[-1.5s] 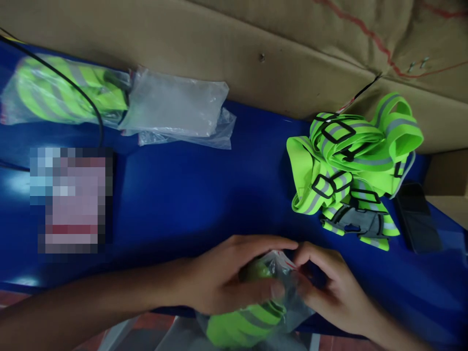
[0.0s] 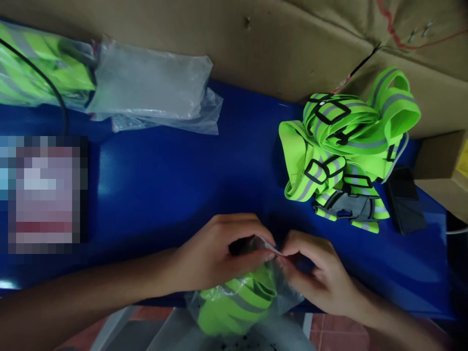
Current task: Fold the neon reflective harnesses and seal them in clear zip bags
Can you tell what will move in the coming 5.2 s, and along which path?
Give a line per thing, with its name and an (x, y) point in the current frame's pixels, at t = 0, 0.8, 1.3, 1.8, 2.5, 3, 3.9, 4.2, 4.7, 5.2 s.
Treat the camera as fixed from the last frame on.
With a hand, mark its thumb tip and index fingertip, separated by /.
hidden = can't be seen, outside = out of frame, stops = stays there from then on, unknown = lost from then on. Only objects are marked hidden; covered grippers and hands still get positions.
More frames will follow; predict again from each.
clear zip bag with folded neon harness: (241, 297) (232, 322) (257, 202) (256, 139) (236, 123) stops
neon reflective harness with black buckle: (355, 122) (355, 122) (355, 122) (355, 122) (361, 121) (359, 119) (281, 245) (268, 260) (243, 219) (238, 201)
left hand: (272, 253)/(275, 250) (278, 290)/(285, 228) (245, 202)/(239, 157) (237, 164)/(233, 124) (245, 201)/(260, 190) (242, 203)/(260, 196) (251, 250)/(303, 265) (258, 273)/(301, 273) (222, 179)/(259, 196) (232, 240)/(231, 197)
right hand: (282, 261)/(283, 267) (286, 255)/(287, 260) (340, 227)/(342, 218) (315, 242)/(310, 242) (351, 138)/(311, 102) (354, 132)/(312, 106) (287, 237)/(288, 203) (282, 238)/(283, 200) (285, 243)/(291, 196) (277, 236)/(275, 206)

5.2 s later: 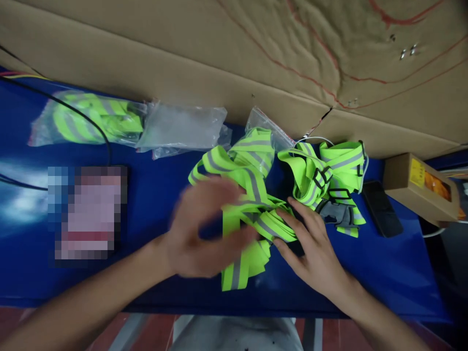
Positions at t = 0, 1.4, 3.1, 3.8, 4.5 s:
neon reflective harness with black buckle: (245, 213) (231, 206) (242, 216) (253, 223) (247, 224)
left hand: (249, 234)/(250, 199) (269, 270)/(303, 269) (255, 232)/(274, 214) (258, 221)/(270, 207) (314, 295)/(330, 277)
right hand: (280, 239)/(276, 213) (287, 254)/(276, 251) (310, 296)/(295, 271) (354, 302)/(360, 288) (323, 302)/(331, 267)

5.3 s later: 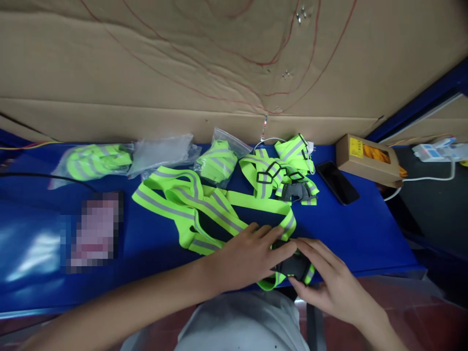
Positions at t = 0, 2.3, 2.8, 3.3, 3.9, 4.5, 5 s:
neon reflective harness with black buckle: (223, 219) (256, 206) (252, 220) (250, 227) (250, 225) (250, 231) (247, 233)
left hand: (277, 272)/(291, 247) outside/(30, 196) outside/(58, 164) (180, 215)/(182, 200) (225, 206)/(239, 187) (233, 213)/(252, 191) (230, 225)/(219, 195)

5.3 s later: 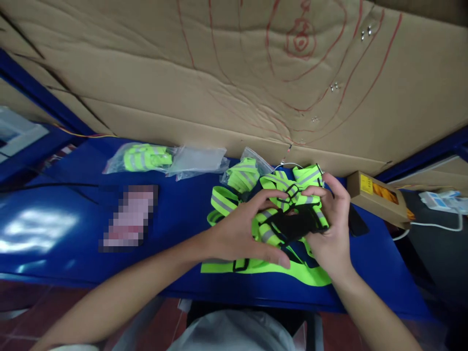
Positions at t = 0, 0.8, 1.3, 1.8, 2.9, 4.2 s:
neon reflective harness with black buckle: (271, 234) (265, 246) (263, 253) (262, 251) (266, 229) (260, 224)
left hand: (293, 267)/(289, 197) (260, 247)/(264, 239) (269, 292)/(264, 284) (264, 246)/(269, 260) unknown
right hand: (295, 218)/(321, 175) (299, 248)/(278, 216) (313, 268)/(298, 267) (293, 259)/(281, 259) (282, 212)/(278, 194) (276, 199)/(267, 174)

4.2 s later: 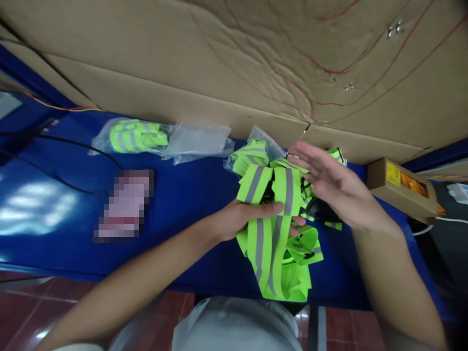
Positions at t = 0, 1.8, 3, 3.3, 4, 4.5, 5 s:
neon reflective harness with black buckle: (276, 224) (283, 218) (262, 244) (273, 238) (276, 237) (273, 219) (273, 222)
left hand: (288, 209)/(299, 209) (279, 214)/(287, 194) (279, 183)/(290, 223) (289, 207)/(299, 223) (280, 195)/(298, 222) (262, 192)/(290, 197) (283, 224)/(285, 198)
right hand: (302, 196)/(288, 162) (303, 197)/(316, 165) (294, 222)/(270, 187) (292, 191)/(282, 169) (278, 198)/(272, 176) (287, 203)/(262, 192) (278, 207)/(270, 177)

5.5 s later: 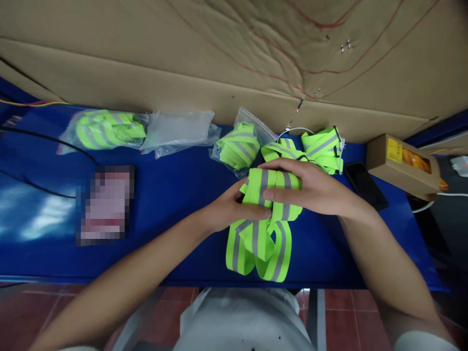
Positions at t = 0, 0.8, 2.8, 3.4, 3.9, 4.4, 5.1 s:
neon reflective harness with black buckle: (265, 214) (276, 211) (251, 183) (260, 184) (241, 166) (257, 178) (263, 171)
left hand: (275, 213)/(275, 188) (290, 230)/(300, 209) (249, 179)/(251, 175) (265, 181)/(268, 170) (246, 161)/(243, 161) (261, 188)/(273, 157) (273, 200)/(263, 144)
right hand: (261, 194)/(256, 172) (259, 184)/(269, 166) (253, 190)/(246, 167) (255, 176)/(254, 176) (238, 198)/(239, 194) (269, 195)/(267, 187) (253, 184)/(257, 159)

